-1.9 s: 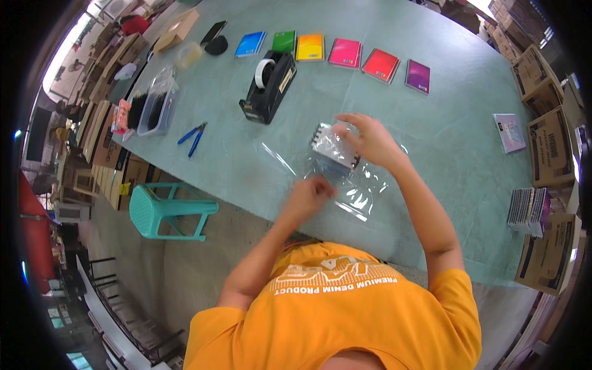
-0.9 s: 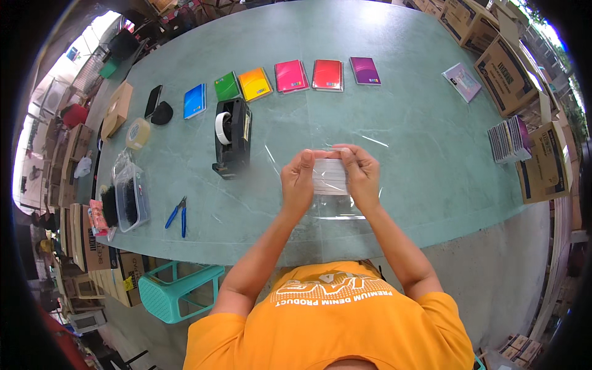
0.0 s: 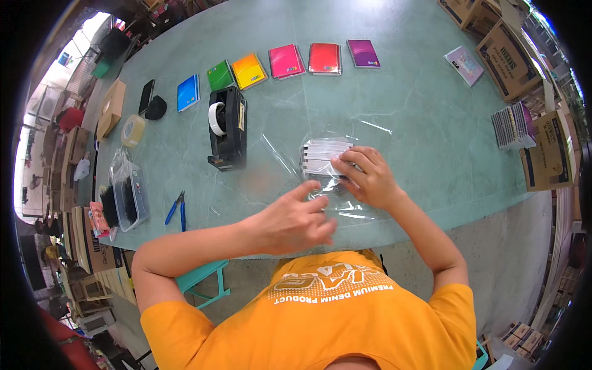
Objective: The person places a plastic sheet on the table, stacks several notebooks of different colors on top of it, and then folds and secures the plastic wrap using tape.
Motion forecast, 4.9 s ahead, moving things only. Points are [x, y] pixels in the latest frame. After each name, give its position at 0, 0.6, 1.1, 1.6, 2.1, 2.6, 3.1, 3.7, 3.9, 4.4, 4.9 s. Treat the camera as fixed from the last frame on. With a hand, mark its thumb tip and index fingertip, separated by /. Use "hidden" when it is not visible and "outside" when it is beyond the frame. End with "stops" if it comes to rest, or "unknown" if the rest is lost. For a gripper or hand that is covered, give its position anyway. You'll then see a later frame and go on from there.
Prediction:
left hand: [319, 216]/[329, 203] [306, 200]/[315, 192] [323, 161]/[324, 161] [315, 183]/[323, 169] [326, 180]/[331, 161] [324, 169]/[317, 146] [318, 168]/[320, 157] [317, 185]/[321, 172] [296, 176]/[292, 157] [258, 130]/[255, 124] [307, 182]/[316, 154]
right hand: [345, 180]/[336, 162] [350, 184]/[335, 166] [346, 189]/[332, 174] [346, 187]/[334, 173] [337, 185]/[332, 170] [333, 178]/[336, 164] [335, 166]/[333, 159] [331, 180]/[328, 164] [334, 177]/[327, 164] [338, 172]/[333, 161] [352, 177]/[351, 156]

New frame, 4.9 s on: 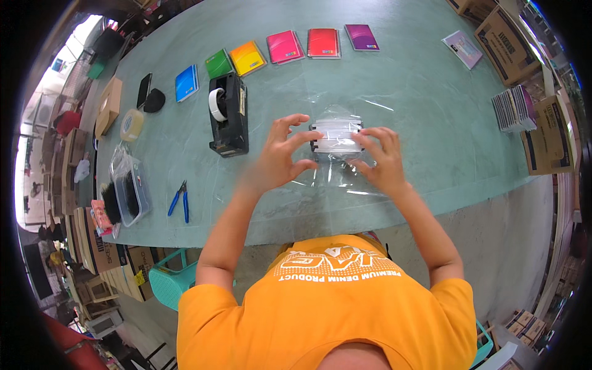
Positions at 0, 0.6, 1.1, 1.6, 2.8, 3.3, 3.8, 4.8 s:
plastic-wrapped notebook bundle: [337, 138] [337, 143] [338, 142] [337, 140] [341, 138] [354, 133] [339, 130] [361, 130]
left hand: [311, 163]/[320, 134] [338, 133]/[342, 127] [338, 147]/[336, 134] [333, 146]/[329, 119] [279, 145]/[270, 133] [221, 140]/[225, 148] [323, 152]/[330, 164] [219, 153]/[221, 164]
right hand: [356, 158]/[355, 135] [353, 158]/[343, 143] [348, 160]/[346, 147] [344, 139]/[351, 124] [342, 150]/[329, 132] [348, 146]/[333, 128] [341, 149]/[328, 124] [354, 113]/[345, 119]

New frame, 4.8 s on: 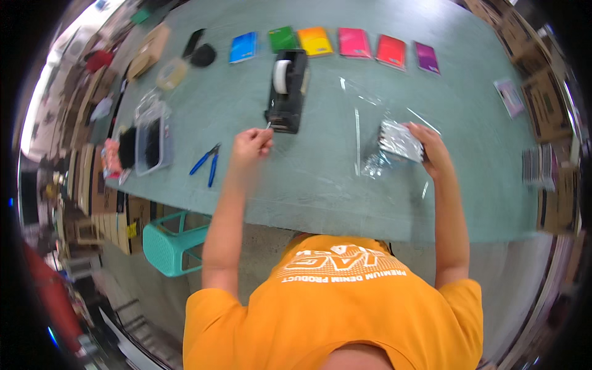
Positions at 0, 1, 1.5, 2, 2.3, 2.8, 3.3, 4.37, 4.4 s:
plastic-wrapped notebook bundle: [401, 142] [371, 149] [501, 161] [519, 165] stops
clear plastic sheet: hidden hidden [431, 174] [400, 161] [368, 162] [377, 175] [371, 186] stops
blue spiral notebook: [243, 47] [243, 47] [243, 47] [243, 47] [243, 47] [248, 47] [354, 53] [345, 69] [344, 70]
green spiral notebook: [283, 39] [283, 39] [283, 39] [283, 39] [283, 39] [283, 39] [279, 46] [358, 72] [357, 74]
left hand: [265, 126]/[264, 137] [379, 170]/[392, 130] [502, 204]/[523, 193] [376, 134]/[375, 124] [229, 76]/[221, 78] [251, 56]/[238, 58] [296, 40]/[282, 37] [342, 47]/[328, 44] [331, 43]/[316, 38]
right hand: [410, 125]/[399, 128] [412, 137]/[398, 132] [526, 207]/[522, 202] [440, 151]/[445, 140] [389, 172]/[389, 160] [367, 182]/[360, 172] [347, 51]/[352, 52] [364, 65]/[358, 65] [361, 68]/[358, 69]

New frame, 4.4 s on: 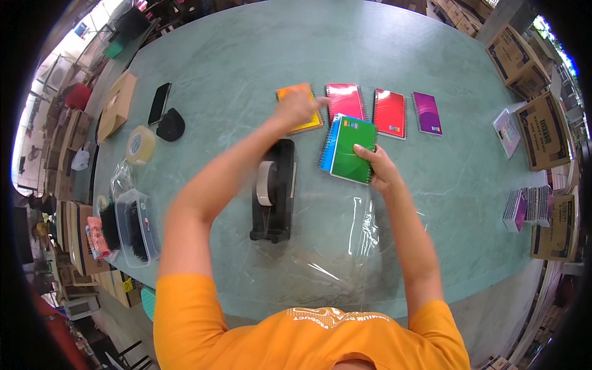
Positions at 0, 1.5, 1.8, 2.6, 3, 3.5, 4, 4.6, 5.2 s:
blue spiral notebook: [339, 144] [381, 152] [413, 167] [407, 168] [415, 170] [423, 172] [432, 175] [448, 175] [436, 196]
green spiral notebook: [353, 149] hidden [417, 187] hidden hidden hidden hidden hidden hidden
yellow spiral notebook: [299, 107] [422, 152] [441, 167] [442, 157] [447, 159] [438, 175] [438, 191] [440, 190] [437, 209]
pink spiral notebook: [345, 101] [345, 101] [352, 103] [424, 180] [424, 187] [431, 209] [437, 222] [430, 237] [435, 253]
pink spiral notebook: hidden hidden hidden [339, 102] [422, 144] [442, 180] [452, 172] hidden hidden
red spiral notebook: [389, 113] [389, 113] [389, 113] [389, 113] [389, 113] [399, 106] [440, 198] [431, 220] [433, 242]
red spiral notebook: hidden hidden hidden hidden hidden [392, 120] [379, 102] [450, 203] [441, 209]
purple spiral notebook: [427, 113] [427, 113] [427, 113] [427, 113] [427, 113] [427, 113] [427, 113] [413, 110] [449, 209]
left hand: [323, 109]/[304, 98] [405, 179]/[408, 172] [375, 118]/[361, 112] [351, 121]/[339, 108] [415, 173]/[410, 167] [391, 98]/[386, 103] [389, 108]/[383, 100] [407, 107]/[400, 98] [445, 182]/[436, 183]
right hand: [360, 145]/[354, 140] [436, 152]/[417, 143] [435, 179]/[427, 163] [432, 176]/[421, 168] [440, 172]/[426, 164] [447, 183]/[436, 175] [450, 188]/[442, 177] [454, 205]/[442, 193] [457, 208]/[445, 199]

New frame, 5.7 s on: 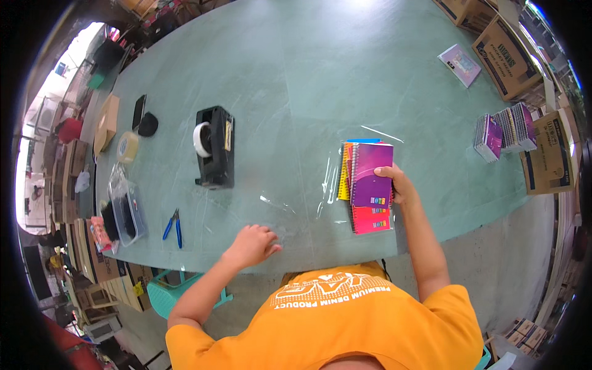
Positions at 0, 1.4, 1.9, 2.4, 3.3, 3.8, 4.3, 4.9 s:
clear plastic sheet: [356, 180] [356, 180] [356, 180] [356, 180] [356, 180] [356, 180] [349, 185] [337, 168]
blue spiral notebook: [364, 148] [326, 192] [328, 189] [332, 197] [335, 170] stops
purple spiral notebook: [372, 175] [326, 159] [327, 155] [337, 167] hidden hidden hidden hidden
left hand: [277, 242]/[282, 221] [318, 202]/[296, 157] [326, 199]/[306, 158] [327, 200]/[317, 170] [333, 199]/[329, 179] [296, 182]/[291, 167] [324, 146]/[313, 132] [341, 154]/[330, 124]
right hand: [377, 170]/[368, 162] [318, 203]/[343, 153] [311, 200]/[338, 161] [318, 203]/[349, 170] [331, 171]/[352, 197] [375, 177]/[394, 175] [379, 188]/[377, 194] [325, 188]/[332, 188]

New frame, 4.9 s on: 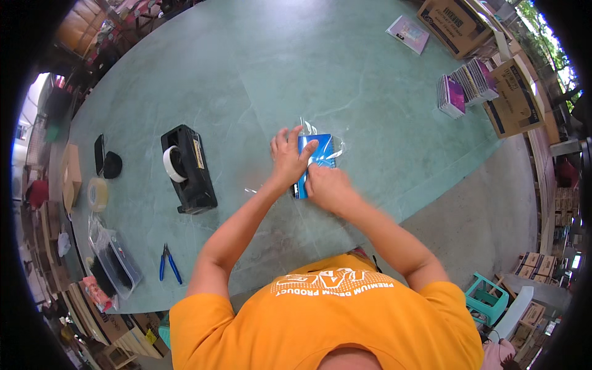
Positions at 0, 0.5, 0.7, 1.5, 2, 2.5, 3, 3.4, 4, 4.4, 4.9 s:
clear plastic sheet: [317, 159] [312, 158] [295, 153] [311, 167] [315, 165] [313, 167] [304, 168] [302, 173] [303, 171] [304, 171] [305, 166]
blue spiral notebook: [315, 165] [319, 165] [316, 163] [314, 160] [310, 167] [310, 170] [305, 169] [309, 162] [302, 166] [302, 174] [308, 176]
left hand: [318, 144]/[302, 117] [254, 134]/[243, 122] [260, 167]/[239, 159] [282, 170]/[282, 180] [323, 186]/[312, 184] [288, 151]/[289, 131] [161, 157]/[166, 164] [189, 192]/[199, 195] [216, 203]/[211, 213] [313, 159]/[292, 156] [298, 184]/[269, 154]
right hand: [311, 181]/[316, 179] [307, 199]/[314, 190] [317, 195]/[315, 185] [321, 184]/[314, 147] [318, 187]/[307, 152] [317, 192]/[313, 172] [316, 189]/[314, 174] [314, 168]/[317, 161] [311, 179]/[296, 133] [308, 180]/[297, 131] [319, 177]/[322, 132]

